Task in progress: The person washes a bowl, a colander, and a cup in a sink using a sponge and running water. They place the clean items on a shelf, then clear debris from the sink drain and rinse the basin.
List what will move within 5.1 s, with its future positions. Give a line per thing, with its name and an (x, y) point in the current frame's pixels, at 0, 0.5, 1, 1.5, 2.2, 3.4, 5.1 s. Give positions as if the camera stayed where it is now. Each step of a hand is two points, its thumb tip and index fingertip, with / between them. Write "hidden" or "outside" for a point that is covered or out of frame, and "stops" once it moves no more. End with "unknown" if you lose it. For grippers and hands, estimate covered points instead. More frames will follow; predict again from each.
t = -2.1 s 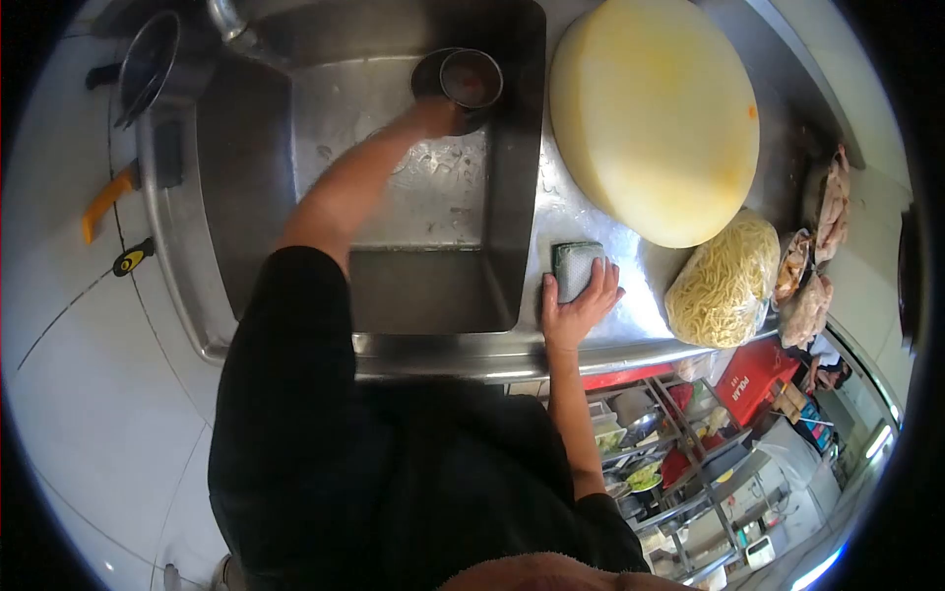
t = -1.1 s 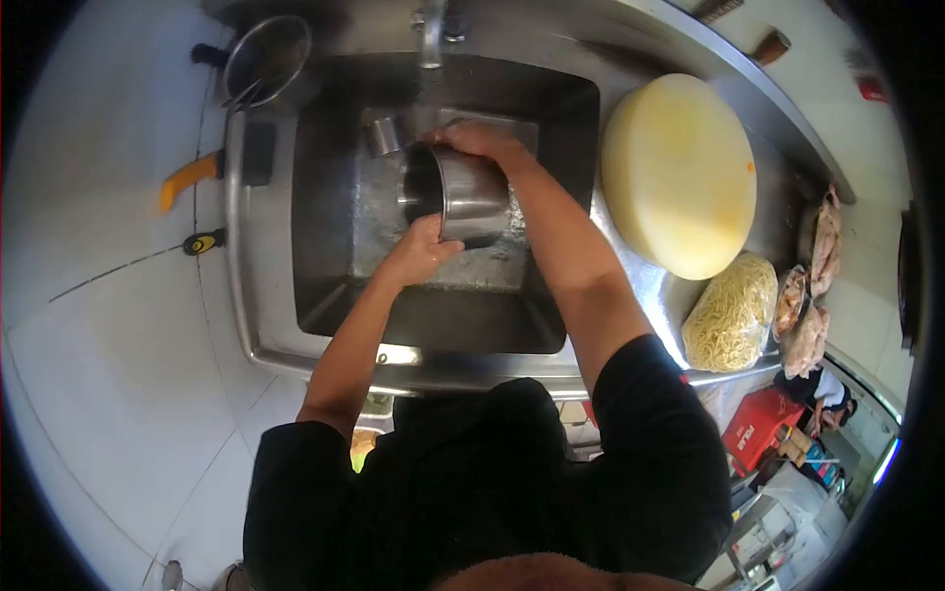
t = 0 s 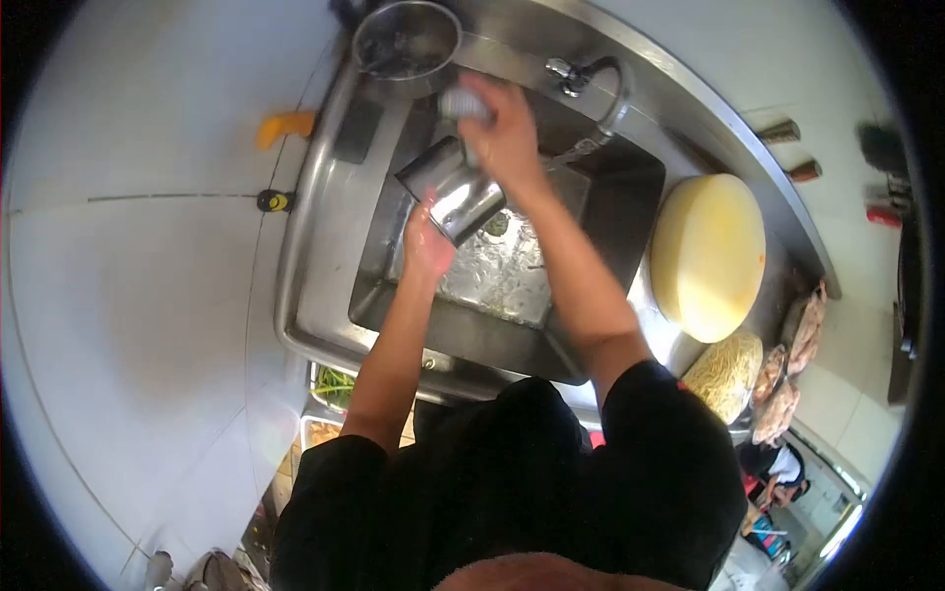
large steel pot: (452, 189) (504, 196) (529, 242) (512, 246) (523, 286) (587, 372) (540, 201)
grey-green sponge: (464, 103) (549, 163) (535, 194) (532, 198) (573, 284) (538, 336) (597, 342)
left hand: (430, 195)/(446, 181) (487, 199)/(513, 194) (517, 251)/(516, 247) (511, 246)/(501, 246) (533, 337)/(521, 329) (610, 357)/(624, 356) (541, 231)/(550, 227)
right hand: (455, 117)/(462, 78) (561, 174)/(568, 174) (549, 191)/(540, 191) (555, 208)/(550, 203) (588, 306)/(592, 283) (555, 369)/(563, 348) (609, 366)/(630, 344)

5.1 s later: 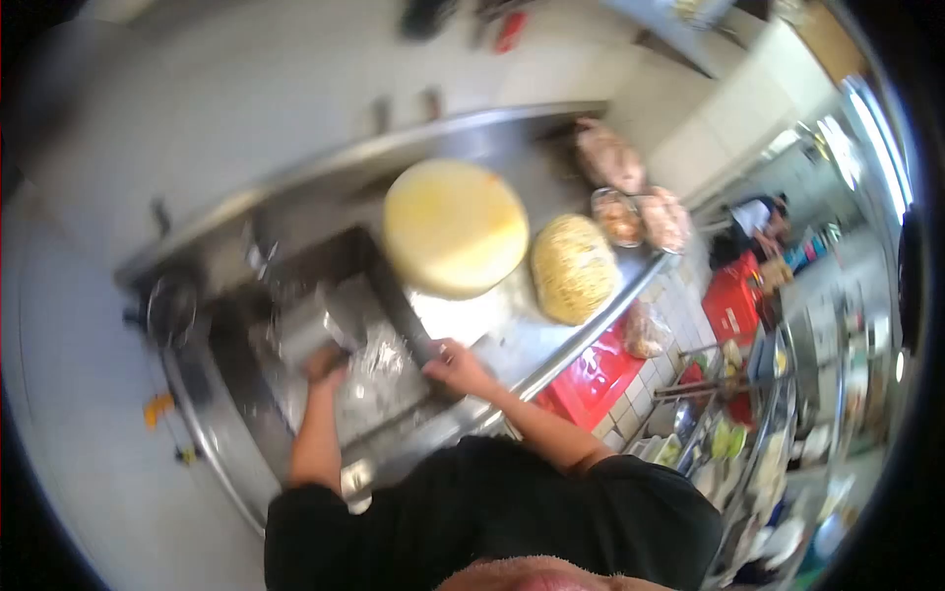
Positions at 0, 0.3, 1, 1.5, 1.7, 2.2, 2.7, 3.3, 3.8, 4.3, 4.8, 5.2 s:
large steel pot: (314, 328) (378, 337) (593, 228) (699, 165) (749, 129) (744, 71) (723, 45) (739, 58) stops
grey-green sponge: (442, 362) (490, 359) stops
ridged steel container: hidden outside outside outside outside outside outside outside outside (706, 4) stops
left hand: (330, 344)/(336, 335) (398, 364)/(398, 345) (564, 264)/(546, 267) (514, 334)/(500, 326) (508, 351)/(496, 346) (491, 369)/(484, 365) (494, 374)/(488, 369) (734, 114)/(722, 77) (687, 7)/outside (705, 41)/(695, 9) outside outside
right hand: (429, 370)/(431, 343) (403, 374)/(418, 315) (644, 252)/(621, 238) (714, 202)/(704, 182) (749, 156)/(743, 143) (739, 72)/(762, 85) (717, 48)/(740, 52) (704, 2)/outside (707, 18)/(705, 6) (716, 31)/(722, 19) outside outside

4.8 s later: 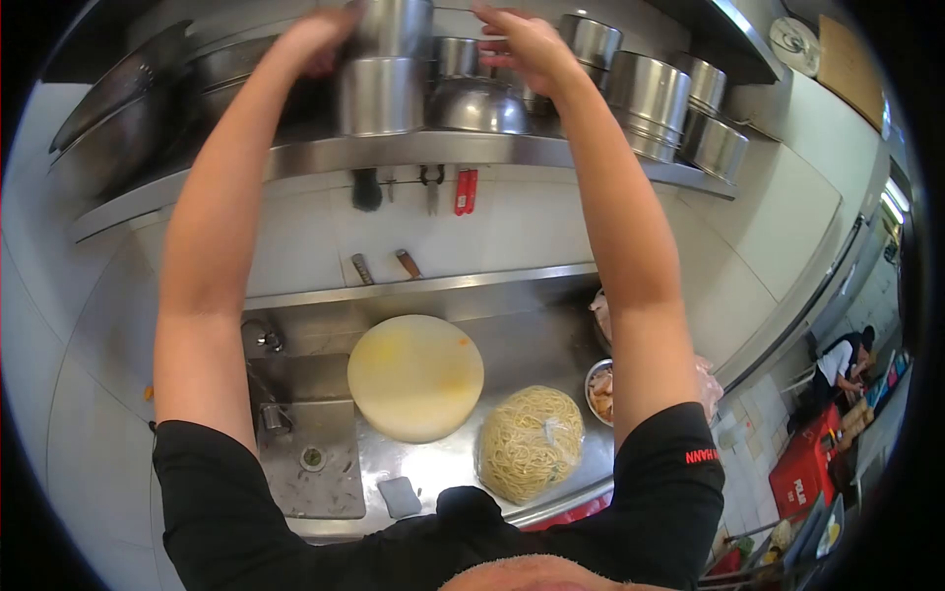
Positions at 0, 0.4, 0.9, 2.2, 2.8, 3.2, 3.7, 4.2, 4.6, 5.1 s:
cylindrical steel container: (391, 27) (390, 33) (410, 35) (658, 69) (661, 59) (661, 59) (661, 59) hidden hidden hidden
wide steel container: (382, 96) (382, 96) (382, 96) (382, 96) (382, 96) (398, 90) (473, 84) hidden hidden hidden
round steel bowl: (478, 108) (478, 108) (478, 108) (478, 108) (478, 108) (525, 110) (550, 114) hidden hidden hidden
left hand: (375, 3)/(345, 26) (378, 17)/(381, 42) outside (647, 162)/(614, 102) (416, 90)/(359, 39) (424, 88)/(368, 56) (540, 24)/(520, 3) (491, 260)/(475, 206) (266, 462)/(262, 454) (285, 422)/(272, 409)
right hand: (478, 8)/(489, 20) (389, 15)/(416, 30) outside (663, 29)/(678, 46) (528, 77)/(556, 45) (528, 121)/(543, 87) (573, 117)/(583, 94) (600, 100)/(601, 85) (591, 105)/(590, 111) (432, 418)/(436, 403)

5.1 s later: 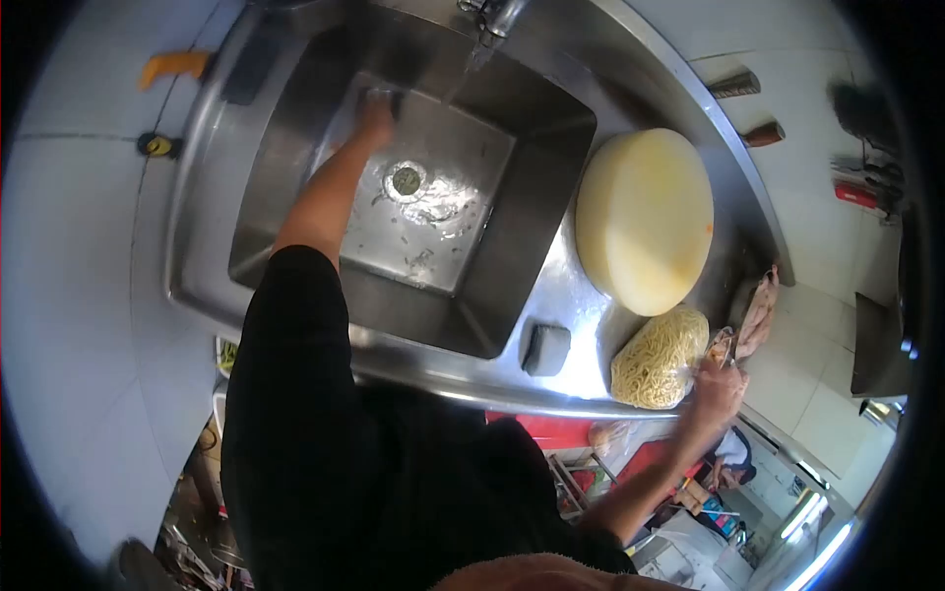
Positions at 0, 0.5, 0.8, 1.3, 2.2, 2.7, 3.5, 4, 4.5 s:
grey-green sponge: (546, 350) (506, 266) hidden hidden (493, 125) (460, 108) (379, 73) hidden hidden
small steel cup: (380, 100) (441, 155) (462, 140) (481, 119) (473, 102) (476, 121) (368, 125) (499, 101) (815, 413)
left hand: (397, 125)/(381, 96) (433, 153)/(434, 147) (460, 171)/(468, 153) (446, 119)/(450, 112) (426, 116)/(414, 84) (422, 101)/(430, 116) (347, 111)/(370, 105) (421, 78)/(451, 81) (749, 335)/(779, 259)
right hand: (712, 390)/(717, 368) (498, 277)/(516, 246) (454, 109)/(452, 104) (464, 83)/(457, 94) (487, 118)/(483, 118) (415, 156)/(429, 143) (354, 75)/(373, 73) (508, 157)/(510, 149) (709, 350)/(773, 287)

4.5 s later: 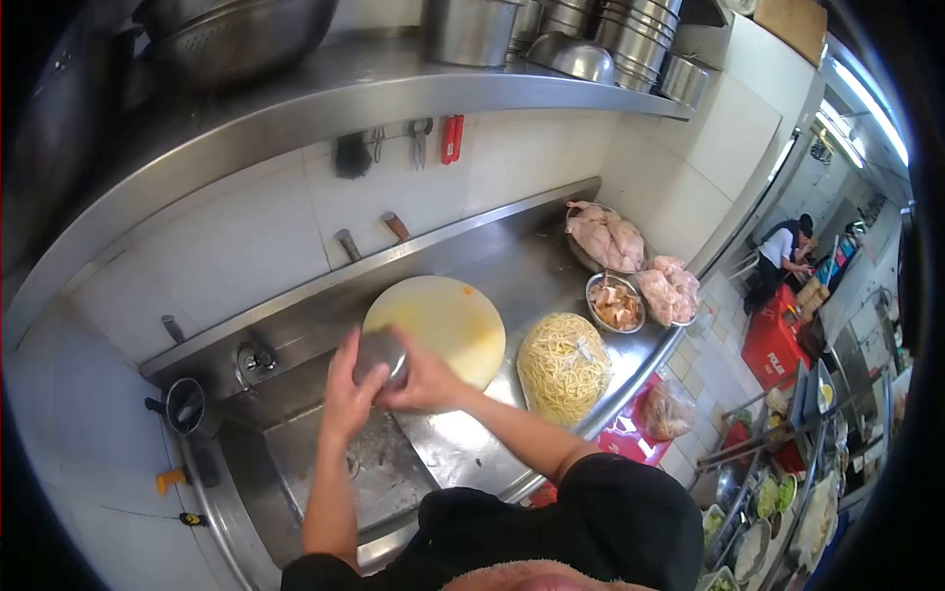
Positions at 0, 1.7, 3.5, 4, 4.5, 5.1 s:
left hand: (383, 371)/(353, 332) (320, 331)/(326, 311) unknown
right hand: (386, 399)/(391, 327) outside unknown

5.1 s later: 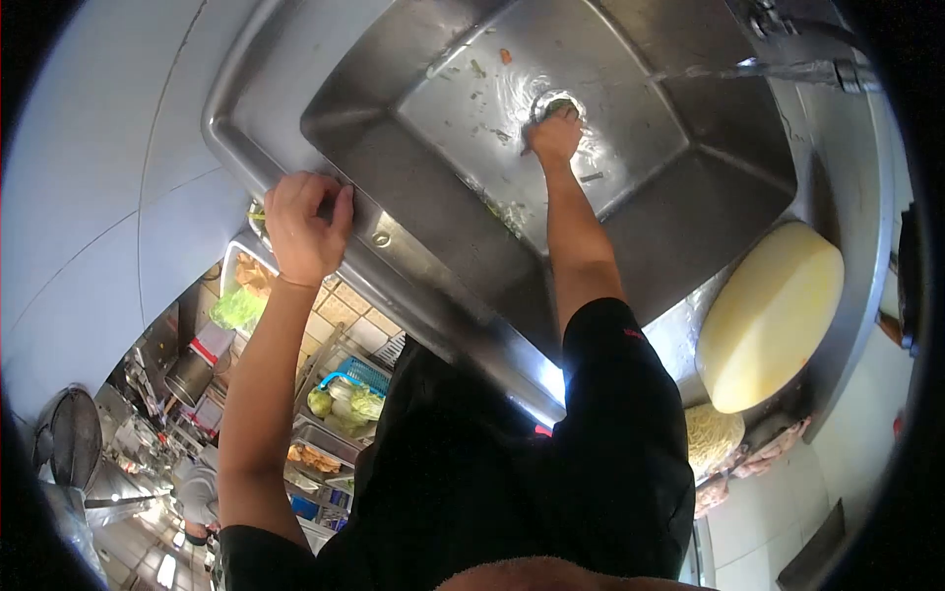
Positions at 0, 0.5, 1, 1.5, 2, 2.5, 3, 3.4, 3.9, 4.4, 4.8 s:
clump of green food scraps: (558, 108) (552, 109) (226, 212) hidden hidden hidden hidden hidden hidden hidden hidden
right hand: (535, 123)/(561, 111) (541, 117)/(551, 110) (222, 235)/(215, 219) (569, 133)/(576, 131) (591, 172)/(601, 171) (583, 122)/(595, 126) (592, 131)/(592, 133) (553, 108)/(567, 99) (587, 120)/(588, 121) (525, 175)/(520, 171) (546, 151)/(545, 154)

